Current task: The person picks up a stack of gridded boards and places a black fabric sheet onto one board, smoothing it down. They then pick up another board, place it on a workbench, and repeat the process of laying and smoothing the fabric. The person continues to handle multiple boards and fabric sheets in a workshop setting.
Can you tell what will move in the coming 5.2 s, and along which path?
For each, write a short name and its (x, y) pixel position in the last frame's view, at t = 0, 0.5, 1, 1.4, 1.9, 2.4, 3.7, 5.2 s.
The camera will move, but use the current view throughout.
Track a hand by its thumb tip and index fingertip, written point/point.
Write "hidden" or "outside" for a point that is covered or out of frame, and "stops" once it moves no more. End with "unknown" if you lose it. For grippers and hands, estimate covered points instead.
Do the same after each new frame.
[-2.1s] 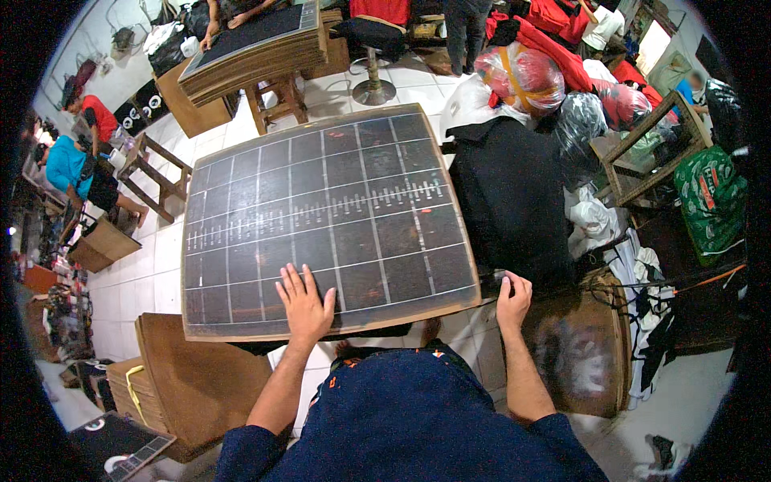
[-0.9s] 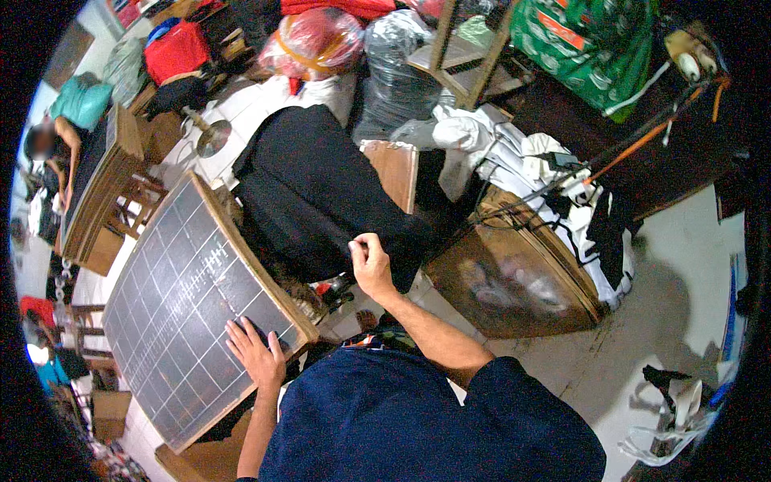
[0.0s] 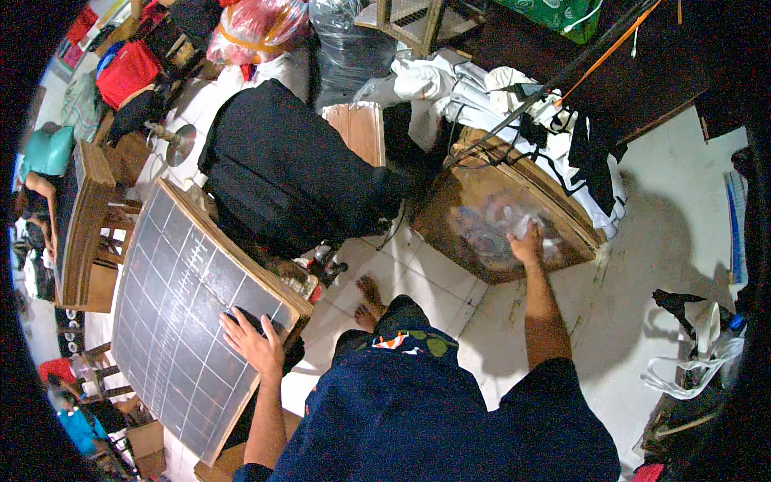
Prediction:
brown board with white stain: (500, 227) (510, 219) (527, 225) (537, 239) (548, 235) (548, 235) hidden hidden
black cable: (482, 145) (482, 145) (482, 145) (472, 145) (463, 105) (465, 99) (469, 102) (472, 98)
left hand: (261, 319)/(231, 309) (346, 266)/(328, 239) (444, 216)/(434, 190) (469, 190)/(467, 175) (450, 131)/(449, 128) (450, 121)/(450, 115) (455, 122)/(452, 117) (458, 117)/(455, 113)
right hand: (507, 235)/(529, 217) (527, 232)/(545, 206) (519, 252)/(530, 240) (513, 264)/(516, 258) (526, 241)/(541, 220) (517, 263)/(529, 252) (537, 244)/(547, 229) (537, 236)/(548, 233)

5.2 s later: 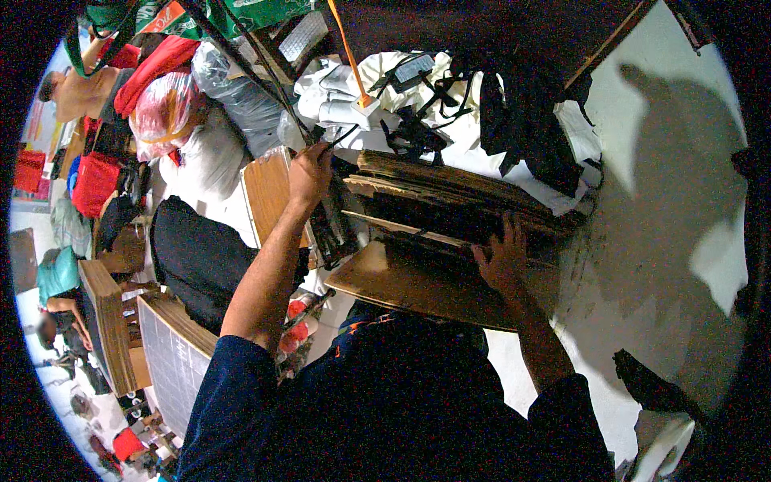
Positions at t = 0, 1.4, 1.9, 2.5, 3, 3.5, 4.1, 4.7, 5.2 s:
black gridded board with ruler marks: hidden hidden hidden hidden hidden hidden (452, 217) (452, 217) (432, 235)
gridded board with brown back: hidden (446, 223) (446, 223) (446, 223) (444, 222) (443, 222) (432, 264) (417, 283) (424, 289)
right hand: (477, 247)/(494, 236) (450, 317)/(448, 309) (540, 219)/(534, 200) (516, 214)/(500, 216) (506, 217)/(490, 208) (482, 238)/(490, 211) (462, 282)/(468, 266) (446, 314)/(447, 298) (476, 235)/(478, 219)

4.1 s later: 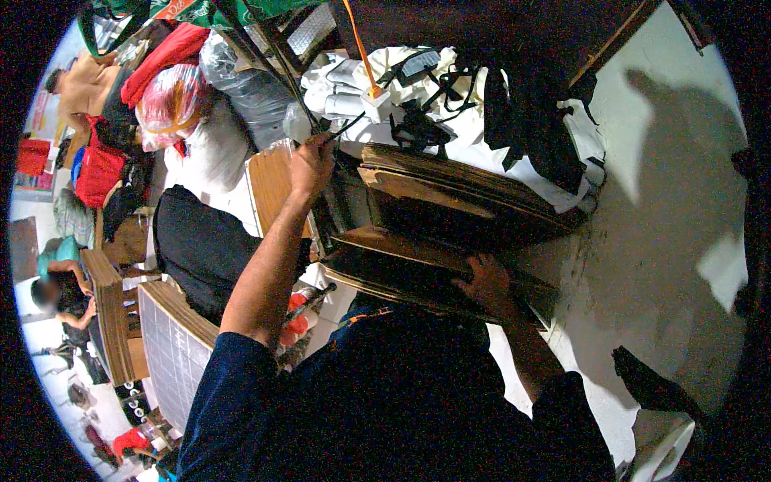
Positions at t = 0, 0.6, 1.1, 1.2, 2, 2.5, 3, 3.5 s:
black gridded board with ruler marks: (452, 211) (452, 211) (434, 229) (437, 223) (434, 223) (447, 265) (426, 257) (335, 152)
gridded board with brown back: (434, 259) (417, 277) (425, 284) (425, 284) (425, 284) (425, 284) (425, 284) hidden
black cable: (318, 133) (319, 131) (316, 131) (318, 130) (322, 135) (362, 162) (345, 155) (345, 155)
left hand: (329, 145)/(329, 138) (333, 146)/(330, 137) (333, 141)/(331, 136) (333, 140)/(331, 135) (338, 146)/(337, 141) (404, 146)/(395, 136) (346, 190)/(342, 173) (277, 251)/(275, 241)
right hand: (463, 277)/(470, 262) (446, 309)/(448, 293) (478, 231)/(480, 215) (482, 224)/(484, 208) (475, 226)/(482, 206) (464, 268)/(467, 256) (462, 253)/(466, 249) unknown

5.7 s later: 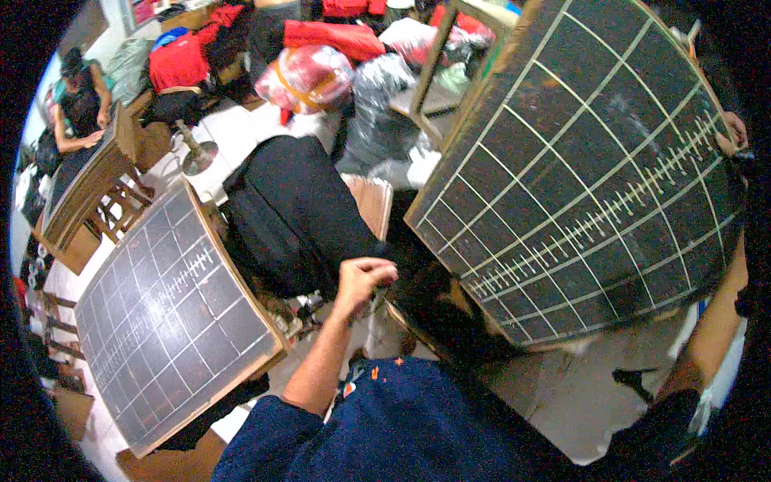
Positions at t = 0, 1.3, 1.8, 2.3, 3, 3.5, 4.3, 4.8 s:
black gridded board with ruler marks: (590, 193) hidden hidden hidden hidden hidden (142, 347) (191, 322)
left hand: (392, 269)/(392, 266) (376, 275)/(373, 273) (383, 327)/(375, 324) (309, 416)/(304, 417) outside/(251, 481) outside (146, 455)/(150, 445) (143, 456)/(156, 455)
right hand: (718, 129)/(717, 116) (494, 298)/(493, 295) (441, 323)/(437, 320) (358, 306)/(355, 304) (223, 432)/(216, 431) (179, 402)/(176, 400) (298, 296)/(310, 280) (357, 273)/(359, 273)

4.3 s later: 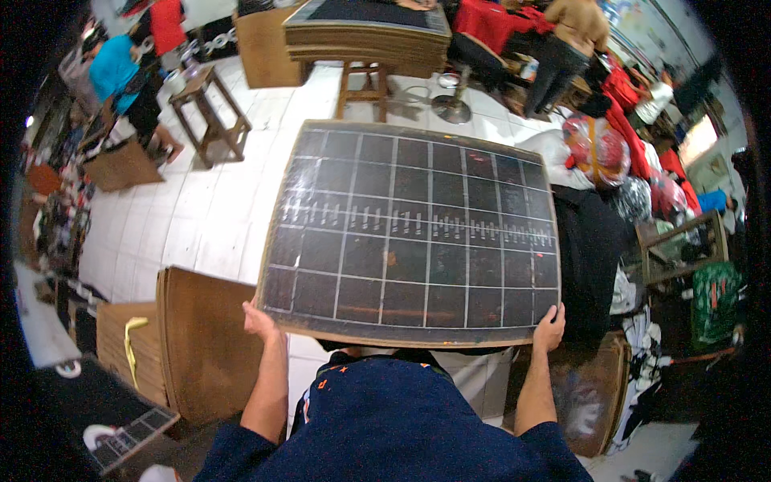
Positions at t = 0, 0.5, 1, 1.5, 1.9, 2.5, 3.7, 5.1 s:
black fabric sheet: (588, 259) (588, 259) (583, 254) (604, 240) (506, 220) (491, 241) (493, 235) (504, 111)
black gridded board with ruler marks: (412, 235) (419, 240) (408, 230) (447, 225) stops
left hand: (243, 300)/(257, 292) (227, 292)/(238, 298) (211, 294)/(219, 295) (436, 229)/(439, 225) (471, 239)/(467, 228) (444, 278)/(435, 246) (464, 244)/(467, 236) unknown
right hand: (554, 307)/(562, 303) (578, 320)/(573, 319) (594, 285)/(599, 283) (614, 202)/(610, 199) (536, 174)/(534, 165) (477, 276)/(471, 250) (512, 243)/(494, 236) (730, 164)/(707, 138)

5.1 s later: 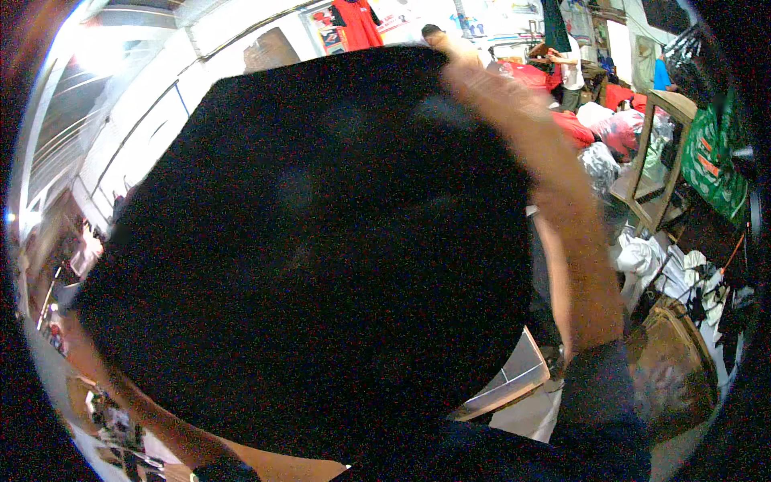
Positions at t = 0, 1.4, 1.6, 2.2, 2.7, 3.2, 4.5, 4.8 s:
black fabric sheet: (313, 253) (399, 382) (396, 383) (400, 384) (401, 384) (386, 376) (315, 192) (333, 215)
left hand: (101, 264)/(98, 260) (311, 417)/(312, 419) (298, 419)/(313, 419) (302, 436)/(304, 438) (315, 441)/(317, 443) (256, 387)/(260, 390) (212, 206)/(225, 202) (250, 245)/(258, 244)
right hand: (458, 82)/(433, 100) (519, 346)/(518, 349) (518, 343)/(514, 349) (519, 354)/(524, 362) (519, 365)/(520, 366) (520, 304)/(526, 313) (436, 97)/(425, 102) (440, 167)/(435, 171)

